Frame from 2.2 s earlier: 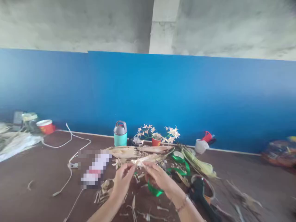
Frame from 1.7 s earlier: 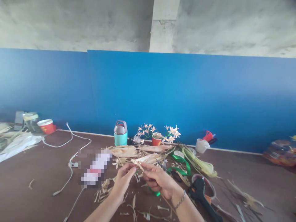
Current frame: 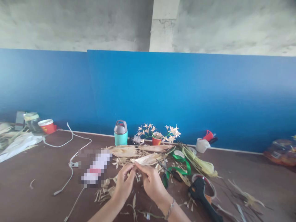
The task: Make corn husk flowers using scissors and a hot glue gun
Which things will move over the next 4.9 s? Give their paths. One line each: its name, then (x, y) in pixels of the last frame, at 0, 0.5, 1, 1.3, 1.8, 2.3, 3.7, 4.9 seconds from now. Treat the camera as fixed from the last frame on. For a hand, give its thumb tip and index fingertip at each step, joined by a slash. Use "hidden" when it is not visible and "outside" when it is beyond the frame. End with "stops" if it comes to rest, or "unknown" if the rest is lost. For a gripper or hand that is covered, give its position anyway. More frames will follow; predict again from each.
thin wooden stick: hidden (160, 164) (197, 193) (157, 178) (157, 184) (151, 176) (146, 177) (146, 175)
small corn husk petal: hidden hidden (160, 166) (141, 171) (140, 167) (136, 162) (136, 166) (134, 163)
left hand: (136, 167)/(138, 172) (137, 166)/(139, 172) (135, 167)/(132, 174) (139, 173)/(135, 178) (140, 173)/(140, 171) (134, 164)/(134, 167) (137, 168)/(138, 173) (135, 165)/(136, 170)
right hand: (142, 172)/(133, 163) (155, 164)/(149, 155) (160, 169)/(160, 174) (142, 169)/(142, 171) (143, 165)/(147, 170) (144, 162)/(140, 170) (140, 173)/(135, 166) (143, 170)/(141, 158)

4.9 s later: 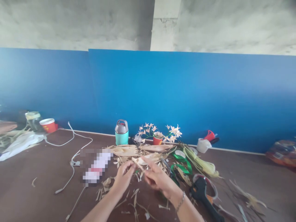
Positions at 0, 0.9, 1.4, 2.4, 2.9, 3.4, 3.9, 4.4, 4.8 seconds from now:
thin wooden stick: (147, 175) (160, 184) (158, 173) (161, 173) (151, 166) (152, 167) (149, 174) (147, 173) (159, 184)
small corn husk petal: (136, 162) (137, 163) (140, 173) hidden hidden hidden hidden hidden hidden
small corn husk petal: hidden hidden hidden (143, 167) (142, 166) (143, 168) (139, 161) (136, 163) (136, 162)
left hand: (136, 165)/(137, 170) (138, 167)/(138, 175) (138, 176)/(139, 183) (141, 171)/(143, 168) (142, 169)/(142, 173) (143, 174)/(142, 172) (138, 165)/(139, 170) (137, 167)/(136, 174) (137, 167)/(135, 174)
right hand: (144, 169)/(143, 158) (152, 177)/(142, 160) (149, 173)/(147, 174) (147, 167)/(147, 171) (145, 166)/(145, 169) (144, 167)/(148, 170) (144, 169)/(140, 161) (143, 170)/(135, 165) (148, 180)/(137, 162)

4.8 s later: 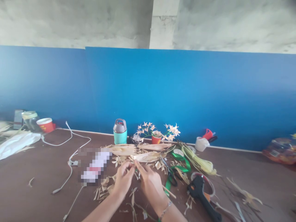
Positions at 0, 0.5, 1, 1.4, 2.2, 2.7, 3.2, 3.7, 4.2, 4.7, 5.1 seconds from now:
thin wooden stick: (157, 183) (151, 164) (145, 172) (145, 172) (146, 172) (145, 173) (145, 174) (144, 175) (155, 165) hidden hidden
large dried corn husk: (123, 150) (123, 150) (123, 150) (123, 150) (123, 150) (123, 150) (123, 150) (123, 150) (123, 150) (121, 150) (126, 142)
left hand: (135, 166)/(133, 172) (134, 162)/(134, 167) (136, 166)/(137, 169) (134, 168)/(133, 174) (137, 166)/(139, 168) (136, 166)/(137, 173) (135, 166)/(137, 171) (135, 164)/(137, 169) (133, 163)/(135, 170) (126, 168)/(132, 174) (126, 167)/(131, 171)
right hand: (146, 178)/(135, 161) (147, 163)/(144, 153) (139, 170)/(134, 164) (148, 171)/(140, 159) (142, 169)/(136, 164) (139, 171)/(134, 164) (146, 179)/(135, 160) (141, 171)/(136, 161) (153, 164)/(147, 156) (130, 151)/(127, 146) (133, 142)/(131, 143)

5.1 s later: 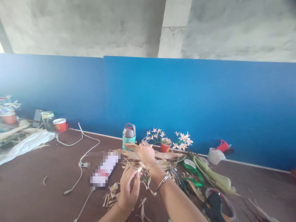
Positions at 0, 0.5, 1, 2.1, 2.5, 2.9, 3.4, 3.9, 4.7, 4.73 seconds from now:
thin wooden stick: hidden hidden hidden (155, 169) (152, 175) (141, 190) (154, 172) (153, 178) (163, 186) (163, 186)
small corn husk petal: (140, 169) (139, 169) (139, 169) (146, 174) hidden hidden hidden hidden hidden hidden
small corn husk petal: hidden hidden hidden hidden hidden hidden (148, 174) (144, 168) (140, 168) (140, 168)
large dried corn husk: (135, 148) (144, 155) stops
left hand: (136, 175)/(141, 180) (136, 175)/(141, 180) (136, 175)/(140, 178) (145, 176)/(148, 179) (140, 184)/(147, 186) (141, 180)/(145, 180) (147, 179)/(149, 181) (144, 172)/(146, 176) (140, 171)/(140, 178) (141, 171)/(140, 178)
right hand: (142, 148)/(139, 149) (128, 157)/(128, 157) (127, 160)/(125, 155) (160, 175)/(157, 179) (160, 185)/(154, 187) (148, 199)/(143, 199) (154, 177)/(148, 179) (151, 174)/(145, 165) (153, 179)/(142, 163) (155, 178)/(145, 162)

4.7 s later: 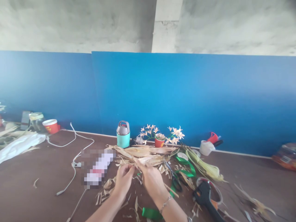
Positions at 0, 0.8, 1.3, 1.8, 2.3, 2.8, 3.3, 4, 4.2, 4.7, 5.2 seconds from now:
thin wooden stick: (157, 179) (146, 172) (148, 173) (156, 165) (148, 167) (145, 169) (146, 172) (148, 165) (148, 165) (135, 194) (131, 196)
small corn husk petal: (134, 163) (137, 163) (134, 164) (135, 164) (139, 167) (135, 163) (138, 166) (140, 164) (139, 168) hidden hidden
left hand: (135, 166)/(135, 173) (138, 166)/(138, 170) (134, 168)/(135, 173) (134, 167)/(134, 173) (136, 167)/(137, 170) (136, 165)/(134, 167) (139, 167)/(139, 171) (142, 169)/(141, 177) (139, 167)/(139, 171) (121, 158)/(120, 168) (119, 158)/(119, 168)
right hand: (150, 172)/(139, 158) (142, 168)/(137, 161) (140, 169)/(134, 165) (151, 164)/(145, 156) (143, 169)/(144, 171) (141, 166)/(137, 158) (144, 172)/(136, 161) (143, 167)/(141, 168) (150, 169)/(149, 174) (143, 206)/(136, 205) (134, 210)/(132, 209)

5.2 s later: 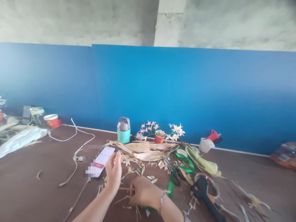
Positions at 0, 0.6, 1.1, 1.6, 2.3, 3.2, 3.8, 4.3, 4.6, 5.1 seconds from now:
thin wooden stick: (130, 189) (155, 176) (156, 174) (156, 173) (155, 169) (153, 173) (149, 162) (145, 166) (144, 169) (150, 161)
small corn husk petal: hidden (142, 162) (139, 159) (142, 160) (140, 161) (132, 158) (134, 156) (136, 157) (134, 159) (133, 157)
left hand: (120, 153)/(119, 163) (135, 168)/(141, 163) (138, 163)/(138, 167) (138, 166)/(141, 162) (139, 163)/(139, 167) (134, 160)/(133, 163) (135, 158)/(133, 164) (136, 161)/(138, 162) (136, 161)/(138, 169) (132, 161)/(133, 170)
right hand: (133, 201)/(131, 201) (144, 169)/(145, 169) (146, 155)/(142, 158) (146, 166)/(143, 159) (143, 162)/(143, 164) (143, 171)/(132, 155) (147, 159)/(143, 149) (141, 164)/(135, 161) (139, 165)/(133, 159) (146, 161)/(139, 152)

